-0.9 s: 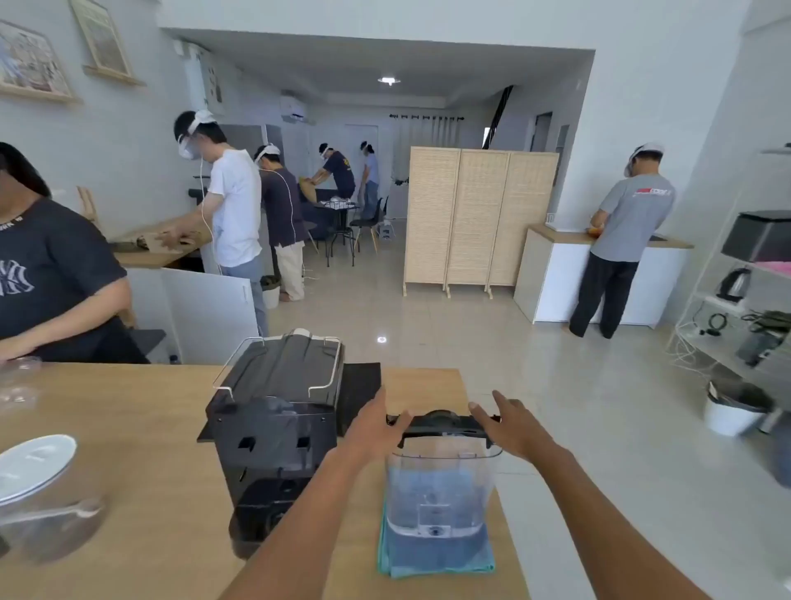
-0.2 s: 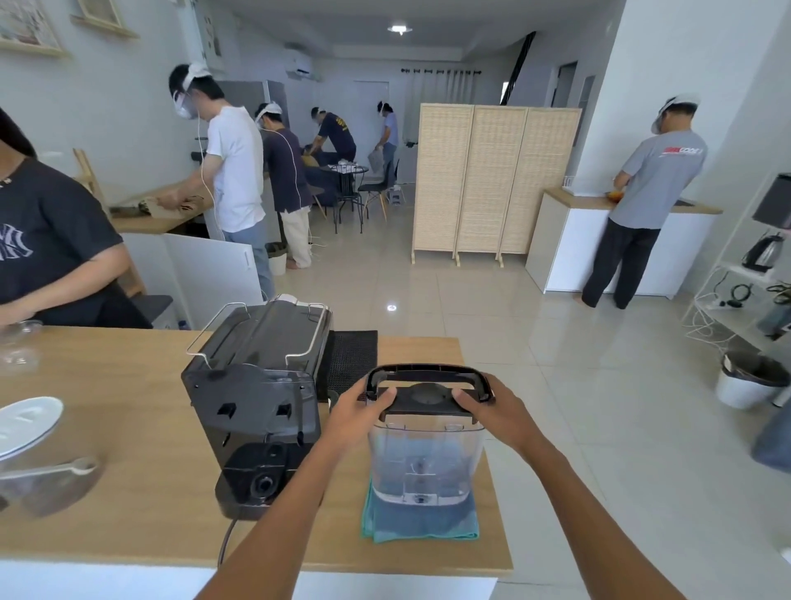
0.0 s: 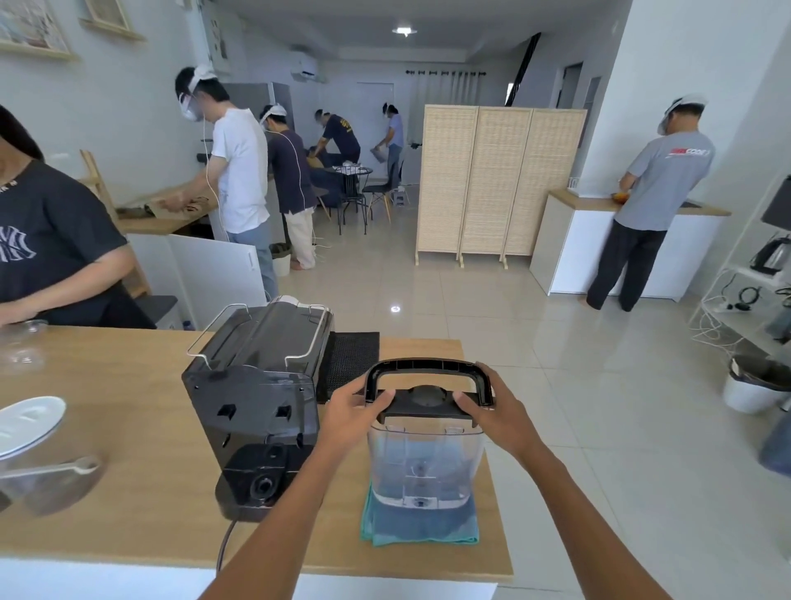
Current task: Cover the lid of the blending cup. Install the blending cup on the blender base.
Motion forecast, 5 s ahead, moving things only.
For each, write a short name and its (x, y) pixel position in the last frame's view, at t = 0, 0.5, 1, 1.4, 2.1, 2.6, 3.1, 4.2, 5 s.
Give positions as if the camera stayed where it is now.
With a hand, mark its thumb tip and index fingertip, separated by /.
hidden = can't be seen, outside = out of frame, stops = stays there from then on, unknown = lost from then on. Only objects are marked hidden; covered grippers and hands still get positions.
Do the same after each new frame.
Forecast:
clear plastic tank with black lid: (425, 445) (426, 444) (426, 444) (425, 446) (426, 444) (395, 435) (289, 434) (233, 430) (256, 438)
left hand: (393, 392)/(392, 374) (394, 392)/(381, 373) (394, 369)/(384, 351) (401, 395)/(384, 363) (416, 441)/(369, 372) (372, 432)/(318, 360) (260, 433)/(207, 360) (204, 417)/(161, 356) (200, 478)/(176, 419)
right hand: (456, 394)/(470, 366) (462, 370)/(476, 352) (465, 367)/(472, 352) (458, 403)/(473, 365) (448, 445)/(474, 376) (422, 432)/(454, 358) (308, 433)/(362, 355) (244, 421)/(306, 361) (257, 457)/(322, 399)

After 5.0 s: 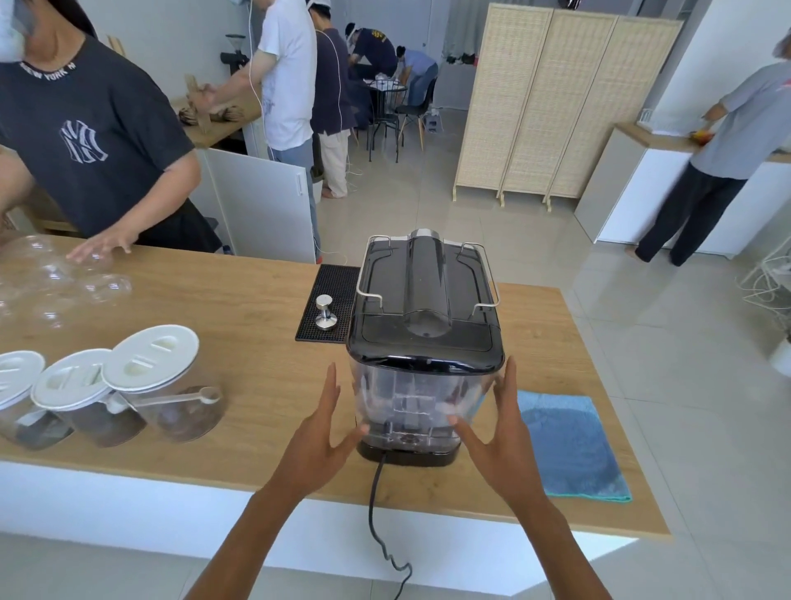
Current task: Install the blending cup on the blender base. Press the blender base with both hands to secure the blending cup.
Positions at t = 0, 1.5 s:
left hand: (373, 426)/(331, 361) (357, 478)/(334, 426)
right hand: (449, 413)/(513, 354) (452, 484)/(482, 440)

